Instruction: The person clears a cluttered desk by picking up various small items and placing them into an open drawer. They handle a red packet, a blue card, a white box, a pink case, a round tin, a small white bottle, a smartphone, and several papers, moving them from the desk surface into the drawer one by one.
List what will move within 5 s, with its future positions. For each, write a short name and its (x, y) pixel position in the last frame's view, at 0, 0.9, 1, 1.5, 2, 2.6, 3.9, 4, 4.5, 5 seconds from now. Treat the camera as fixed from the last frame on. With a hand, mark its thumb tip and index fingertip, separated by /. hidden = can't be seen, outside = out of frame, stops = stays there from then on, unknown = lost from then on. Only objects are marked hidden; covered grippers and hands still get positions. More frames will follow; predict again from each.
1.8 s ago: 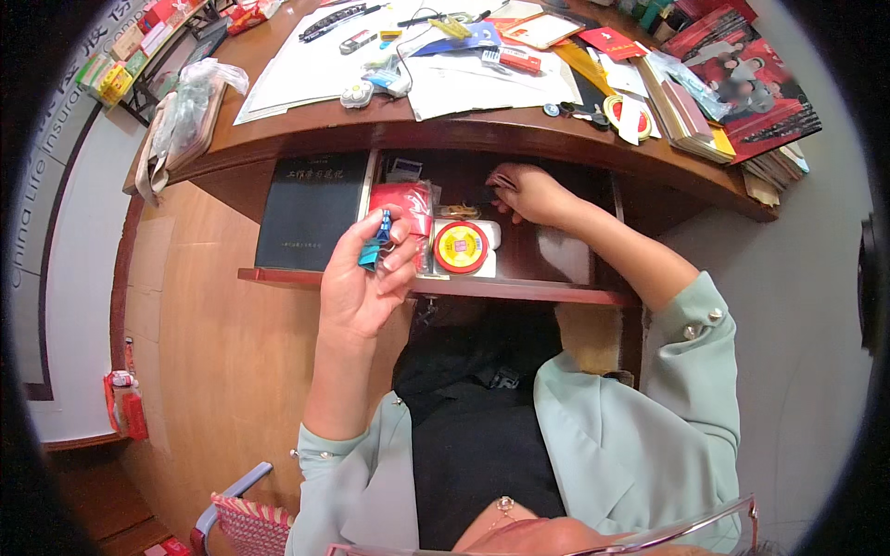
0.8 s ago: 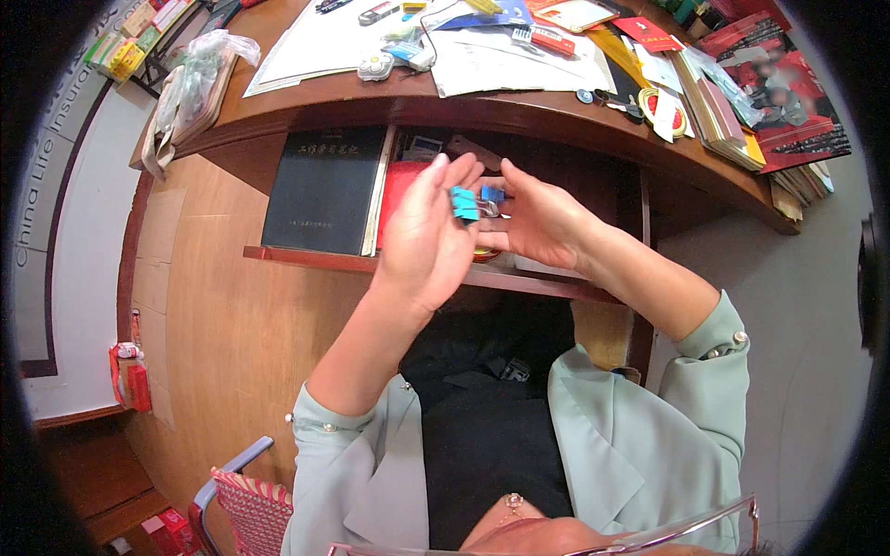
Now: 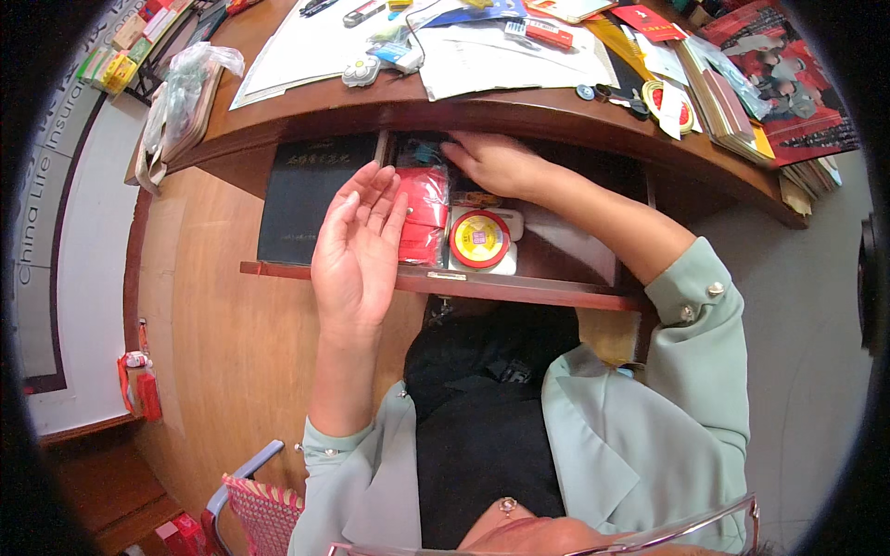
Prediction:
small blue and white box: (395, 56) (395, 56) (395, 56) (419, 9) outside (598, 24) (607, 189) (601, 210) (561, 241) (551, 260)
small red box: (548, 33) (548, 33) (548, 33) (548, 33) (548, 33) (548, 33) (569, 204) (570, 223) (544, 260) (537, 273)
white box with black and red label: (363, 13) (363, 13) (363, 13) (363, 13) (363, 13) (363, 13) (479, 185) (483, 196) (481, 195) (464, 197)
small clear plastic case: (362, 71) (362, 71) (362, 71) (363, 76) hidden hidden (415, 217) (420, 228) (418, 230) (409, 232)
left hand: (348, 196)/(371, 165) (384, 184)/(401, 169) (385, 183)/(401, 166) (356, 79)/(330, 58) (336, 47)/(325, 35) (368, 21)/(350, 20) (458, 208)/(460, 188) (466, 221)/(463, 207) (461, 220)/(457, 202) (446, 223)/(442, 203)
right hand: (439, 151)/(440, 129) (447, 71)/(438, 59) (417, 56)/(414, 40) (438, 11)/outside outside (573, 27)/(572, 11) (583, 209)/(575, 199) (583, 225)/(579, 212) (557, 257)/(553, 248) (552, 271)/(539, 256)

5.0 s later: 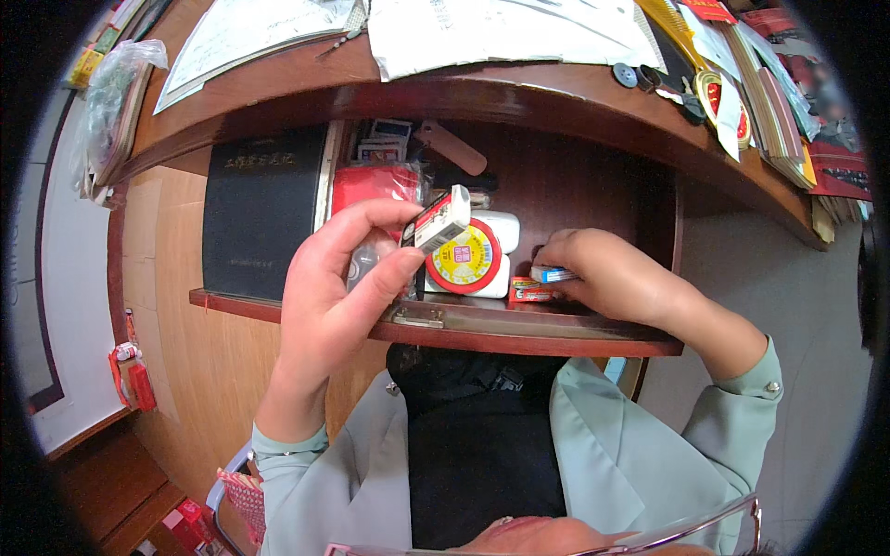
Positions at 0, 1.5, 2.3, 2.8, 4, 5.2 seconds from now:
small blue and white box: (551, 274) (532, 263) (475, 166) (448, 166) (454, 174) (454, 174)
small red box: (533, 291) (519, 284) (457, 190) hidden (450, 206) (450, 206)
white box with black and red label: (438, 221) (473, 232) (402, 195) (424, 221) hidden hidden
small clear plastic case: (367, 263) (387, 267) (340, 247) (357, 254) (493, 144) hidden
left hand: (413, 258)/(410, 221) (440, 260)/(432, 221) (385, 225)/(379, 196) (408, 242)/(398, 204) (329, 170)/(371, 132) (377, 226)/(390, 206)
right hand: (551, 288)/(535, 268) (545, 281)/(542, 246) (480, 189)/(480, 146) (495, 193)/(466, 156) (493, 148)/(486, 137) (596, 2)/outside

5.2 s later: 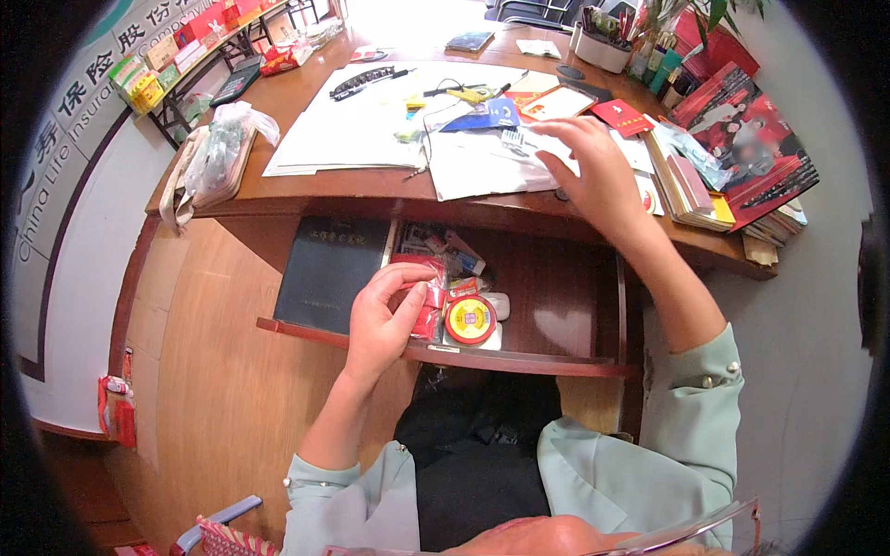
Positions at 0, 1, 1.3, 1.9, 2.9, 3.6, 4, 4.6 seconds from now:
white plastic pouch: (517, 142) (550, 106) (481, 281) (461, 288) hidden (462, 288) (459, 299) (455, 315)
blue card package: (484, 117) (484, 117) (484, 117) (475, 124) (469, 119) (513, 131) (503, 119) (496, 297)
left hand: (422, 287)/(429, 277) (436, 272)/(455, 266) (401, 235)/(512, 247) (451, 295)/(481, 263) unknown
right hand: (546, 152)/(544, 127) (598, 99)/(587, 86) (528, 235)/(503, 229) (507, 116)/(497, 102) (495, 114)/(474, 99) (520, 118)/(517, 109) (539, 138)/(518, 113) (533, 278)/(504, 272)

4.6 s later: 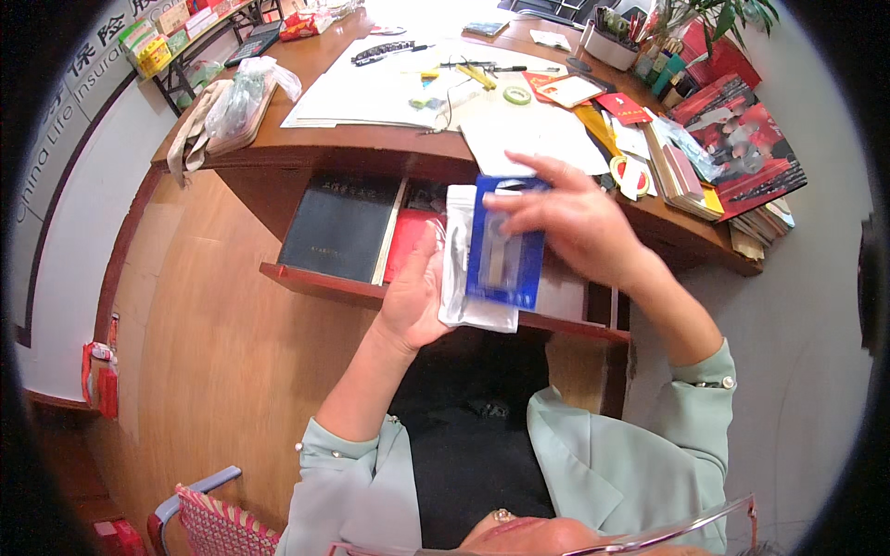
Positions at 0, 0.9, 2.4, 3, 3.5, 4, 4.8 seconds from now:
white plastic pouch: (462, 264) (504, 224) hidden hidden hidden hidden hidden
blue card package: (506, 240) (530, 273) hidden hidden hidden hidden hidden
white smartphone case with brown rim: (570, 90) (570, 90) (570, 90) (570, 90) (570, 90) (591, 82) (456, 251)
left hand: (430, 221)/(494, 227) (537, 281)/(546, 260) (466, 283)/(461, 279) (466, 282)/(461, 280) (465, 281)/(459, 279) (470, 281)/(462, 279) (465, 253)/(493, 240)
right hand: (539, 232)/(514, 220) (560, 286)/(544, 261) (490, 263)/(472, 234) (624, 195)/(634, 160) (605, 124)/(602, 97) (589, 90)/(587, 82) (623, 151)/(618, 120)

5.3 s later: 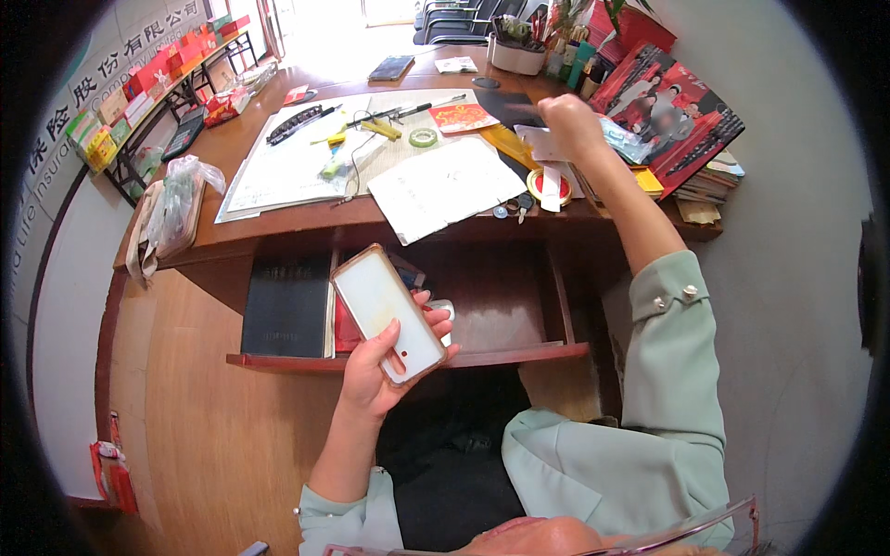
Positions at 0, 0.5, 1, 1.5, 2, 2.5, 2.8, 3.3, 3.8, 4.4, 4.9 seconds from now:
white smartphone case with brown rim: (388, 314) (340, 311) (328, 316) (329, 319) (330, 320) (340, 311) (352, 301) (351, 306) stops
small red booklet: (523, 108) (484, 305) (478, 288) (431, 261) (423, 262) (407, 263) (407, 263) (407, 263) (407, 263) (407, 263) hidden
red envelope with gold pattern: (463, 118) (463, 118) (463, 118) (463, 118) (463, 118) (463, 118) (463, 118) (477, 62) (468, 318) (477, 256) (431, 264)
left hand: (396, 321)/(423, 298) (343, 315)/(369, 286) (329, 318)/(354, 292) (326, 323)/(351, 295) (328, 326)/(352, 297) (351, 323)/(372, 292) (359, 311)/(382, 284) (354, 315)/(377, 288) stops
right hand: (547, 118)/(546, 111) (518, 308)/(499, 291) (485, 273)/(487, 258) (431, 248)/(438, 224) (423, 258)/(425, 257) (456, 275)/(446, 263) (508, 127)/(500, 116) (480, 102)/(478, 93) (495, 293)/(488, 293) (490, 242)/(494, 227) (440, 247)/(445, 233)

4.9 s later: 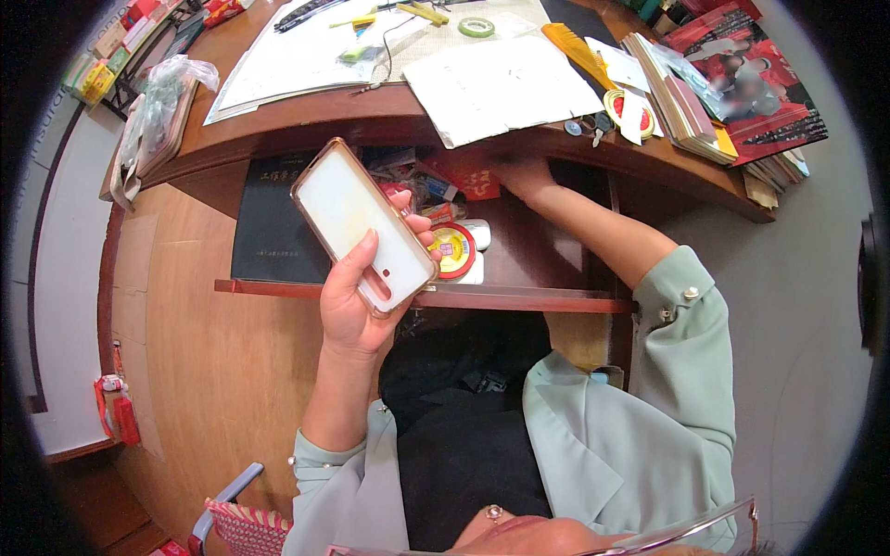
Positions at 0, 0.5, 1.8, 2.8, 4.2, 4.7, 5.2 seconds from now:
right hand: (479, 156)/(485, 141) (456, 157)/(461, 156) (646, 81)/(627, 47) (653, 70)/(631, 39) (621, 127)/(628, 89) (590, 149)/(573, 116) (602, 136)/(588, 115)

